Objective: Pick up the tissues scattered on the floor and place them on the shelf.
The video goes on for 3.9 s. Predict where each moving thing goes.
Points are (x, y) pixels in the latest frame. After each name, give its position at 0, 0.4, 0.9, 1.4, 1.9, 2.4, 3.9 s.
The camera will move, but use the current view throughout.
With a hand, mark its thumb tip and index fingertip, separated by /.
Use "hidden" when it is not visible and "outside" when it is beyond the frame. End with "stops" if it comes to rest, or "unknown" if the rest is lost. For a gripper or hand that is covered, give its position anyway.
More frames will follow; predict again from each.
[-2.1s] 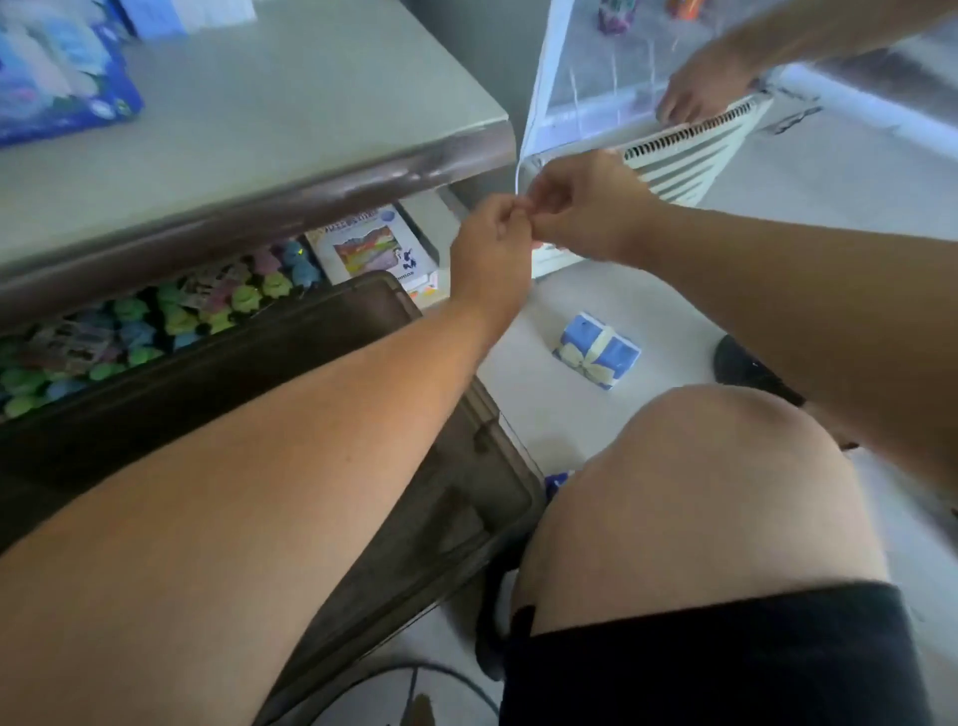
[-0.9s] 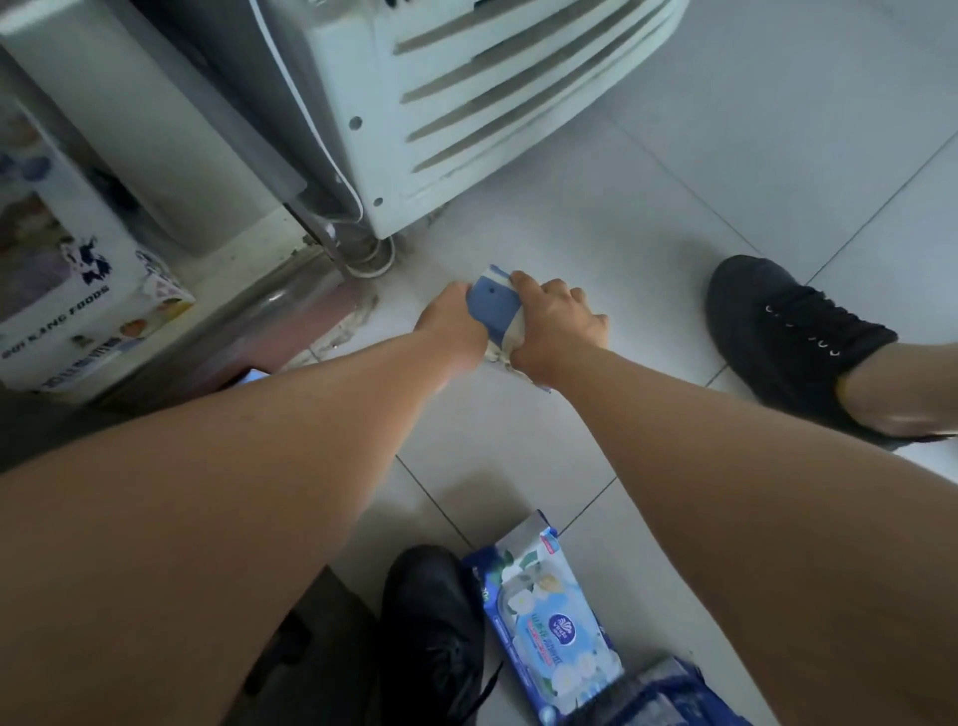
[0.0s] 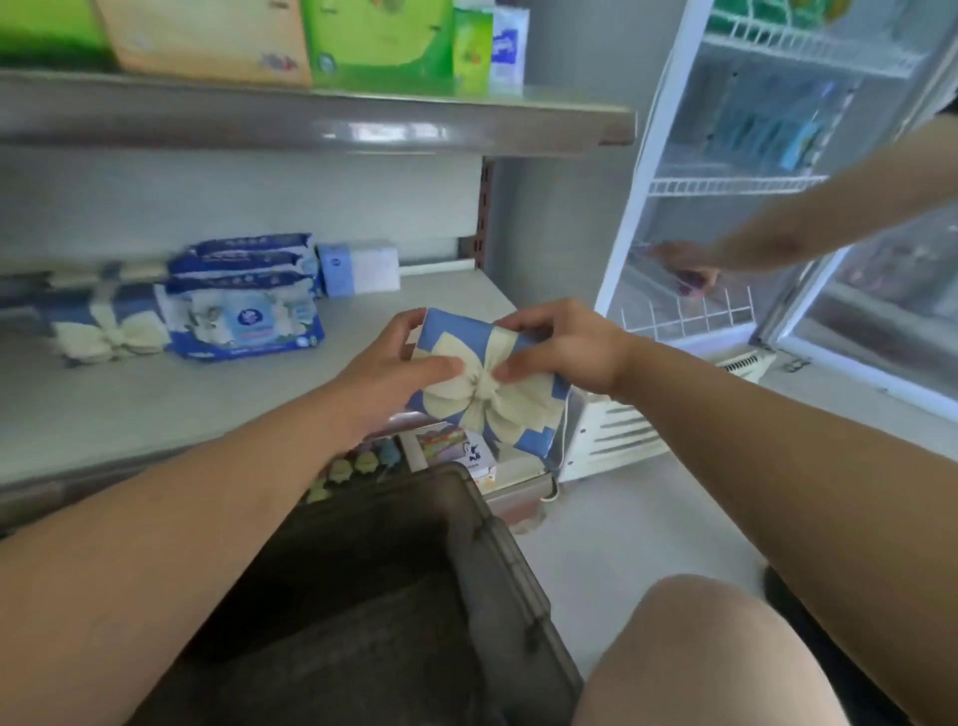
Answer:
blue tissue pack with cream bow print: (486, 383) (114, 349) (4, 357) (66, 366) (103, 354) (69, 358) hidden
left hand: (460, 362)/(444, 315) (66, 356)/(27, 287) outside (21, 382)/outside (46, 367)/(18, 330) (45, 387)/outside (712, 698)/(679, 641)
right hand: (496, 379)/(486, 347) (122, 350)/(170, 269) (26, 406)/(36, 350) (81, 409)/(75, 356) (124, 402)/(131, 381) (98, 404)/(108, 377) (705, 665)/(712, 659)

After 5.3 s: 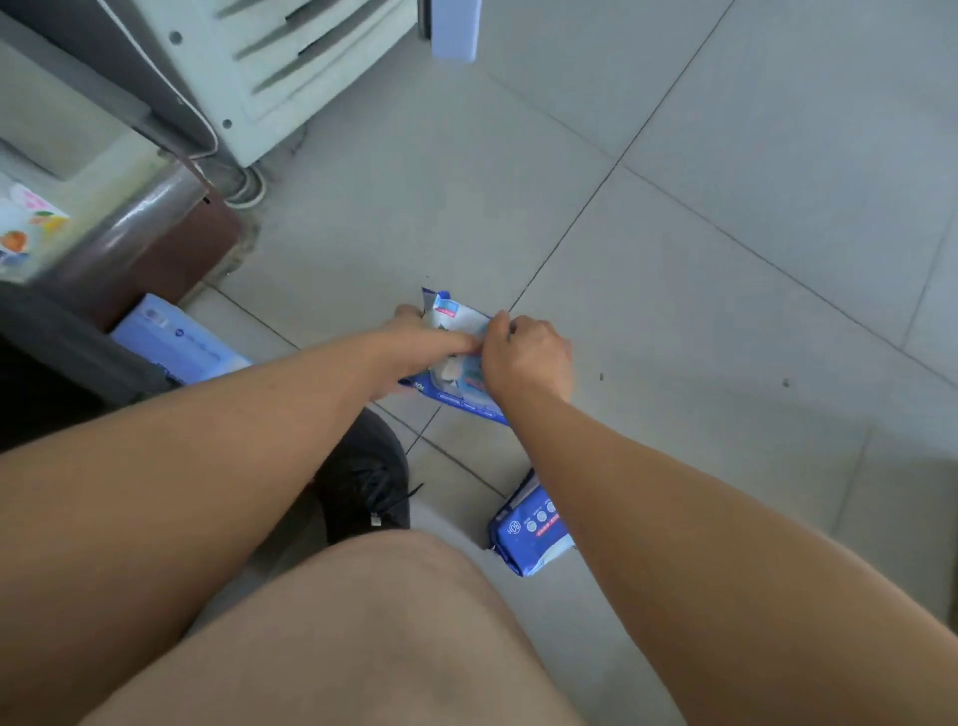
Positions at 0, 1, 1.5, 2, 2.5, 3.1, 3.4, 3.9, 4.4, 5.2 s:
blue wet wipes pack: (534, 527) (534, 527) (534, 527) (534, 527) (534, 527) (534, 527) (534, 527) (534, 527) (547, 516) (290, 246)

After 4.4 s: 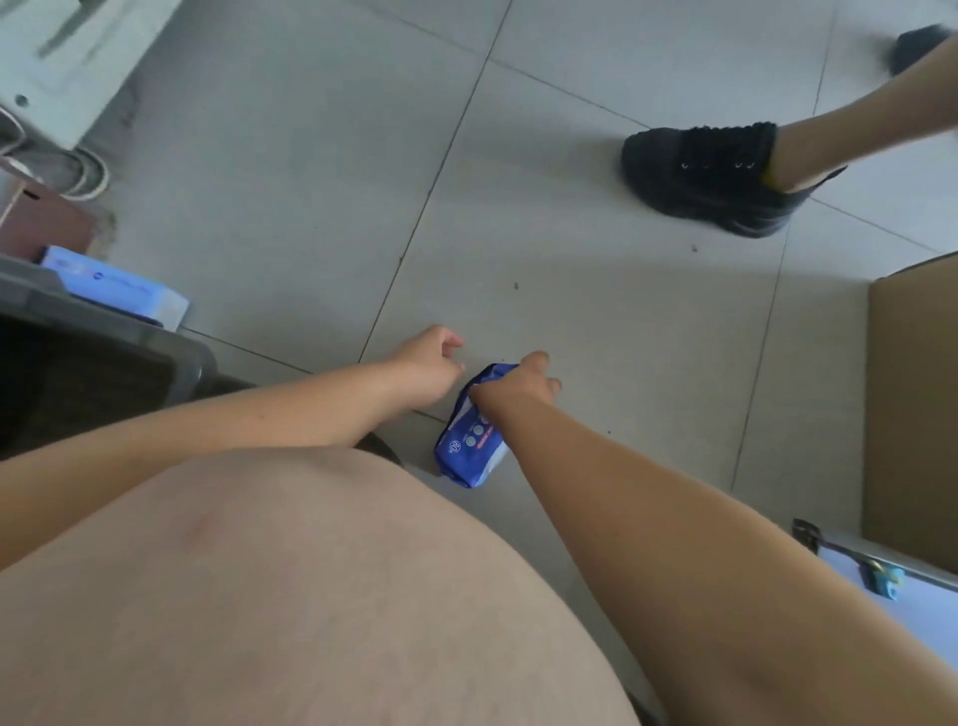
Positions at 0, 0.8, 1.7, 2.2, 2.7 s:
blue wet wipes pack: (477, 427) outside hidden hidden hidden
left hand: (459, 361)/(458, 340) outside unknown
right hand: (479, 393)/(518, 372) outside unknown

